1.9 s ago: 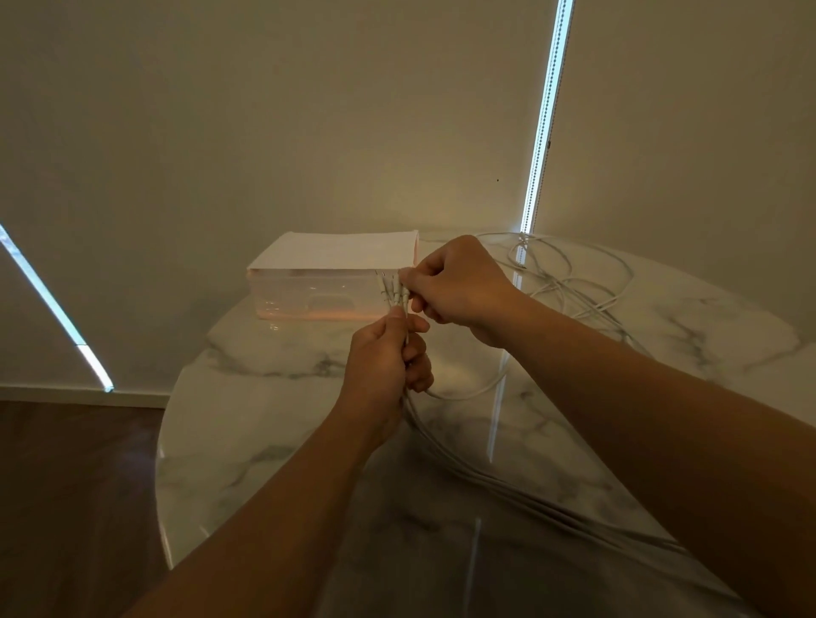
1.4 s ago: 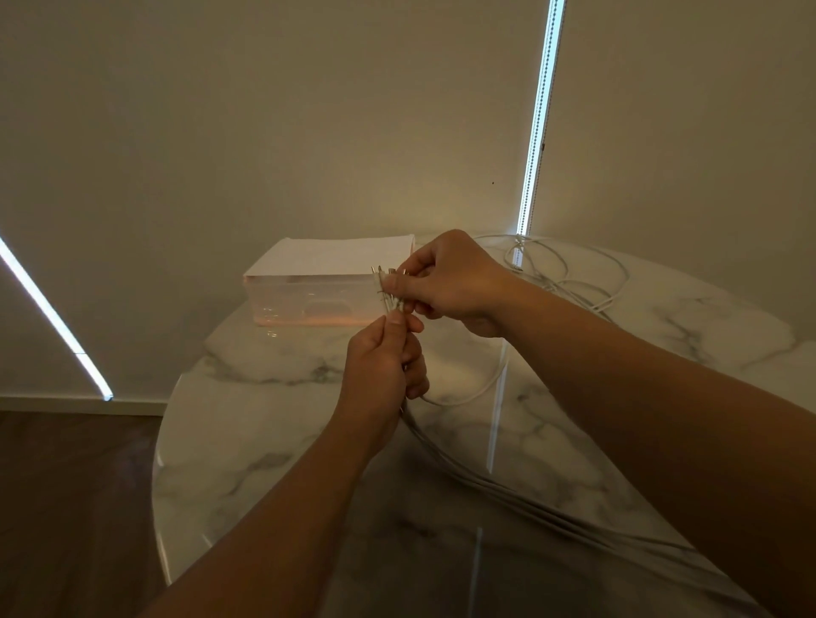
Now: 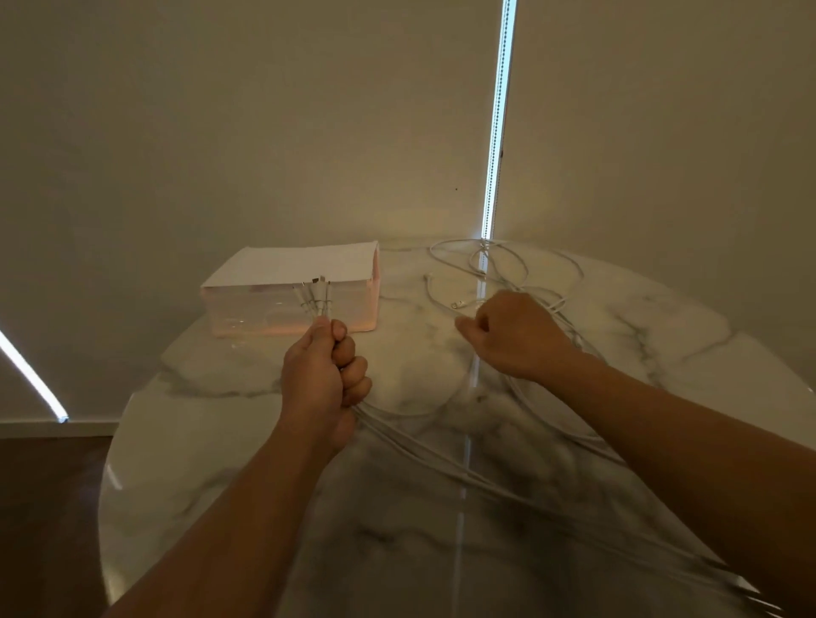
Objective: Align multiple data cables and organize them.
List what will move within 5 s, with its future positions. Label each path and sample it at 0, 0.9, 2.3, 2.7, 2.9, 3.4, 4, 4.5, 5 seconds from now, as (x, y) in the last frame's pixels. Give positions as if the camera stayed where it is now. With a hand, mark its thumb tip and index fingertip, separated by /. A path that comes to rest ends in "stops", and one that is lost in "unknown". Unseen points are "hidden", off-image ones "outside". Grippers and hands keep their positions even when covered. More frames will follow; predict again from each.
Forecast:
bundle of white data cables: (427, 456) (441, 476) (454, 473) (460, 480) (456, 479) (453, 503) (454, 502) (456, 500) (451, 496)
single white data cable: (555, 325) (562, 415) (569, 417) (579, 417) (574, 415) (554, 337) (551, 254) (577, 296) (579, 303)
left hand: (322, 316)/(339, 339) (334, 318)/(353, 342) (329, 320)/(342, 341) (331, 320)/(345, 341) (331, 320)/(343, 342) (356, 328)/(362, 352) (354, 326)/(360, 350) stops
right hand: (453, 318)/(496, 343) (518, 207)/(512, 191) (526, 344)/(505, 339) (512, 403)/(559, 398) (508, 391)/(536, 390) (514, 288)/(523, 288) (570, 250)/(551, 240) (573, 312)/(562, 301) (425, 315)/(442, 333)

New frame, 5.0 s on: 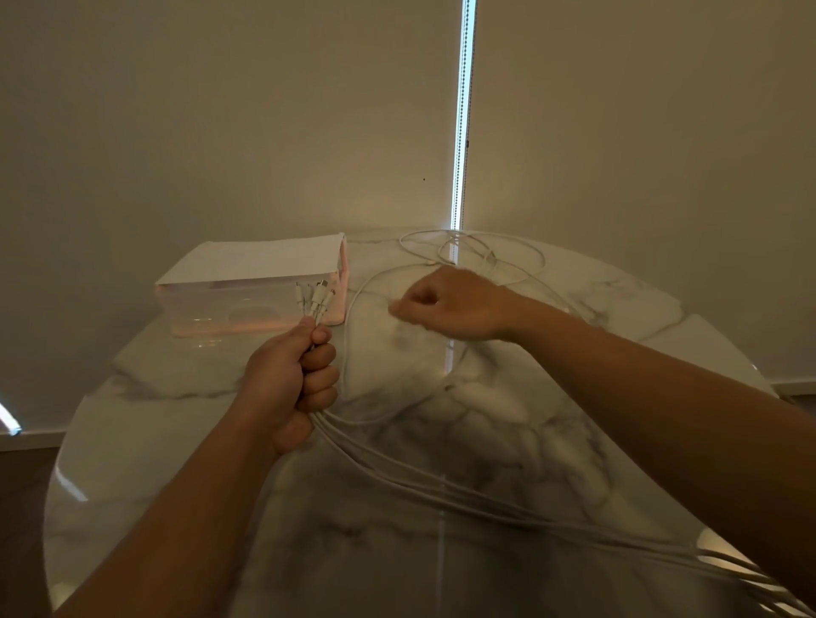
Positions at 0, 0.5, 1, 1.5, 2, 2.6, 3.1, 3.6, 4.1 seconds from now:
bundle of white data cables: (418, 486) (418, 486) (420, 487) (429, 490) (403, 474) (366, 505) (342, 500) (293, 448) (331, 455)
single white data cable: (523, 287) (507, 332) (516, 281) (525, 329) stops
left hand: (310, 318)/(319, 341) (308, 318)/(315, 341) (310, 319)/(317, 344) (313, 318)/(318, 342) (309, 316)/(316, 338) (240, 338)/(252, 363) (214, 358)/(231, 382) (218, 372)/(230, 380) (180, 397)/(165, 386)
right hand: (388, 306)/(407, 324) (489, 342)/(504, 313) (511, 282)/(520, 279) (508, 317)/(533, 275) (382, 319)/(386, 334) (404, 357)/(382, 273) (311, 453)/(317, 476) (291, 440)/(304, 478) (367, 457)/(397, 471)

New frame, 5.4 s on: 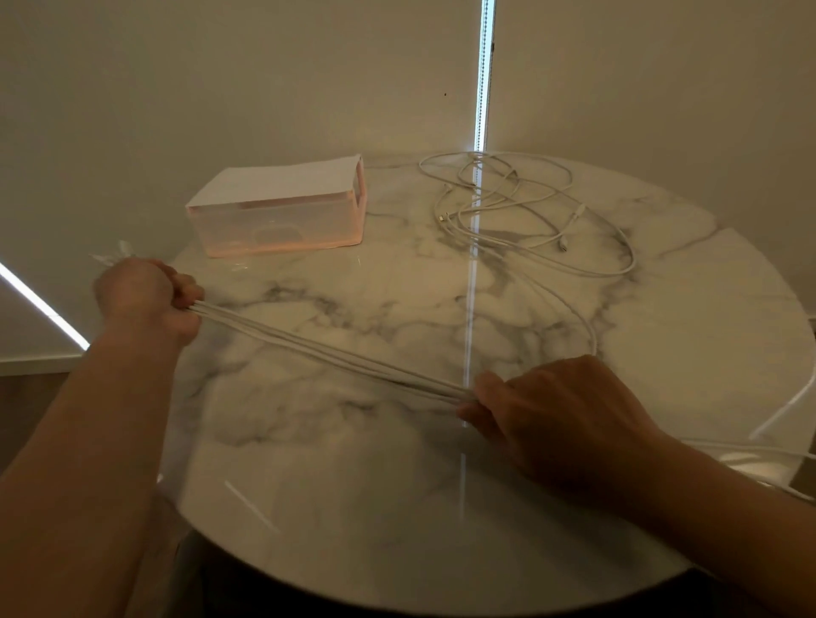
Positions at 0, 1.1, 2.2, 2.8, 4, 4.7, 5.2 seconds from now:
bundle of white data cables: (383, 371) (367, 398) (308, 397) (403, 427) (280, 423) (292, 415) (353, 391)
left hand: (167, 288)/(162, 267) (195, 295)/(184, 294) (437, 396)/(420, 409) (364, 414)/(345, 428) (464, 439)/(460, 443) (460, 443)/(437, 448) (300, 367)/(279, 388)
right hand: (468, 399)/(508, 410) (427, 411)/(469, 424) (437, 411)/(459, 395) (439, 441)/(481, 441) (510, 456)/(527, 461) (485, 445)/(509, 449) (522, 435)/(552, 452)

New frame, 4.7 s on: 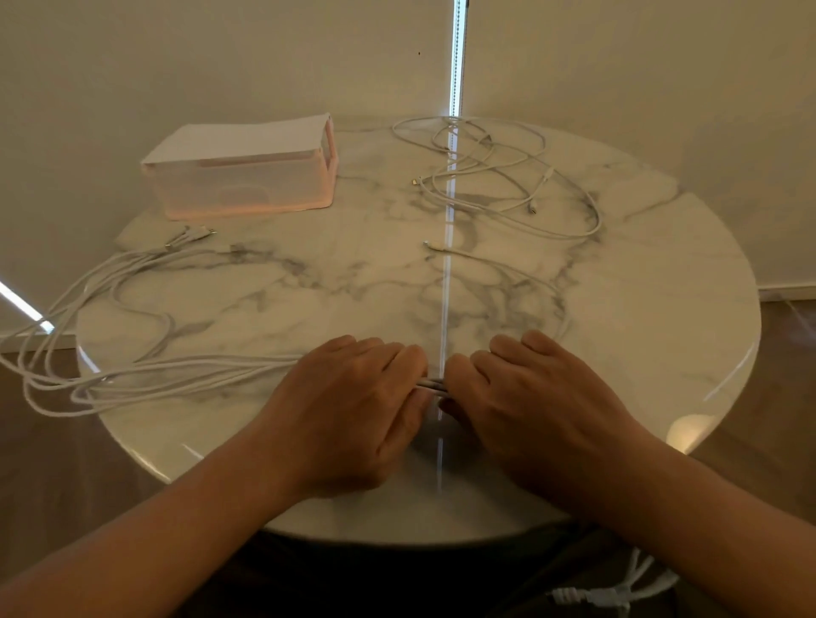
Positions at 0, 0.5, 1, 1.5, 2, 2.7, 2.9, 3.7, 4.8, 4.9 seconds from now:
bundle of white data cables: (255, 366) (319, 344) (305, 336) (311, 328) (309, 327) (290, 299) (291, 305) (281, 300) (365, 331) (364, 331)
left hand: (424, 389)/(403, 396) (265, 321)/(244, 344) (240, 311)/(220, 334) (246, 306)/(230, 329) (244, 305)/(229, 326) (241, 263)/(224, 284) (245, 270)/(215, 289) (266, 281)/(247, 304) (303, 319)/(274, 315) (290, 318)/(261, 313)
right hand: (449, 391)/(473, 396) (484, 381)/(513, 397) (487, 375)/(512, 380) (516, 340)/(491, 347) (484, 350)/(506, 361) (391, 346)/(410, 345) (412, 348)/(426, 359) (294, 319)/(305, 267) (443, 342)/(455, 366) (444, 346)/(468, 375)

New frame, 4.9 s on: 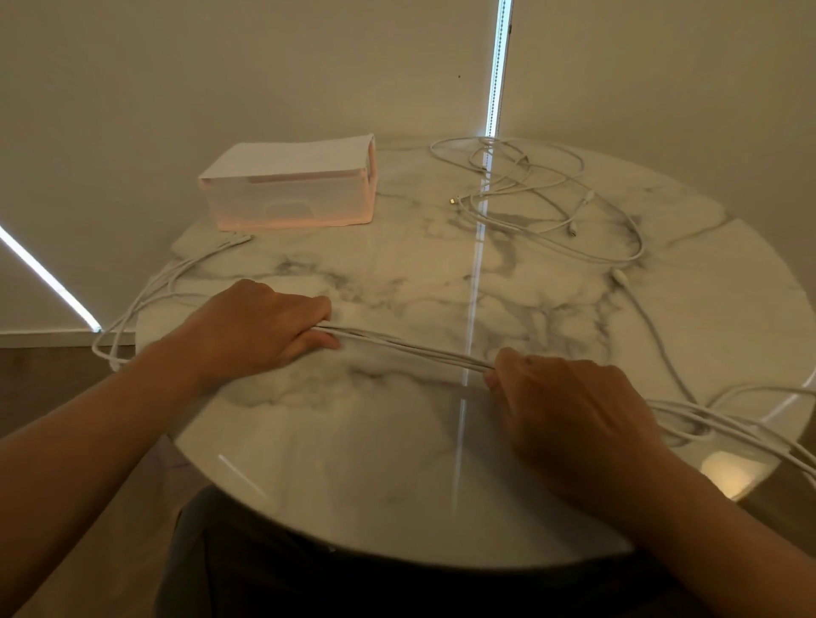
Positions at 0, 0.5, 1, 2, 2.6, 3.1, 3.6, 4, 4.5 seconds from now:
bundle of white data cables: (408, 347) (446, 325) (411, 320) (452, 345) (465, 344) (465, 343) (474, 346) (479, 313) (429, 341)
left hand: (337, 330)/(307, 323) (341, 312)/(303, 314) (412, 329)/(379, 321) (384, 320)/(383, 304) (370, 370)/(364, 358) (328, 304)/(279, 321) (417, 367)/(405, 372) (381, 287)/(416, 320) (207, 239)/(207, 245)
right hand: (489, 366)/(512, 396) (566, 366)/(577, 371) (424, 334)/(424, 336) (473, 347)/(480, 360) (497, 331)/(512, 347) (488, 348)/(518, 365) (495, 340)/(539, 369) (500, 311)/(545, 348) (504, 372)/(539, 393)

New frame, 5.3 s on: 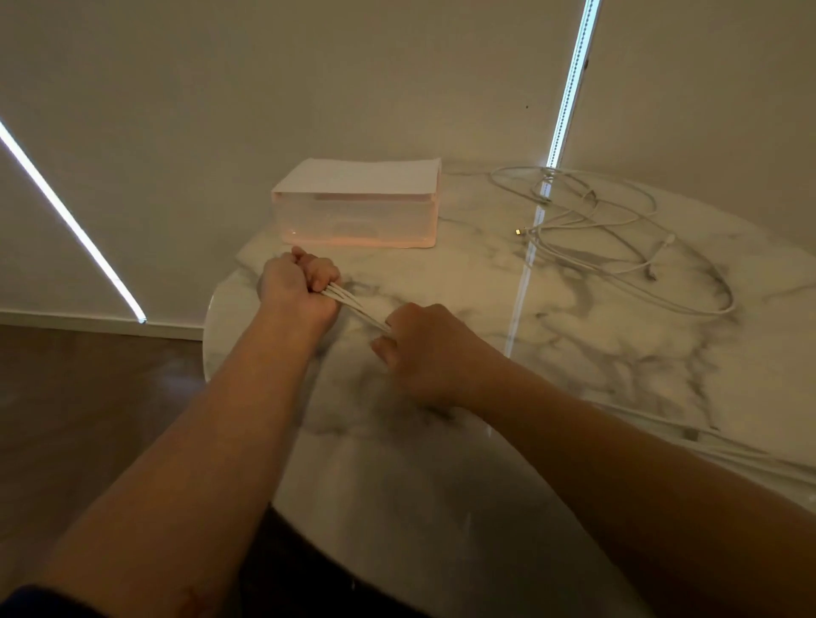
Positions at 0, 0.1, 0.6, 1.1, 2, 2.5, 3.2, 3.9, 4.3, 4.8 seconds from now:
bundle of white data cables: (376, 321) (383, 333) (439, 368) (448, 427) (454, 416) (454, 423) (439, 330) (450, 337) (449, 336) (432, 349)
left hand: (297, 258)/(295, 252) (298, 265)/(288, 255) (434, 212)/(447, 227) (428, 215)/(441, 235) (454, 231)/(470, 259) (444, 231)/(458, 251) (385, 240)/(396, 237) (388, 231)/(401, 242) (359, 243)/(361, 242) (333, 226)/(349, 237)
right hand: (370, 338)/(395, 349) (393, 348)/(419, 373) (429, 445)/(480, 444) (413, 304)/(430, 339) (458, 202)/(467, 229) (456, 184)/(462, 219) (437, 340)/(456, 365) (452, 350)/(477, 372) (458, 339)/(485, 364) (455, 328)/(480, 321)

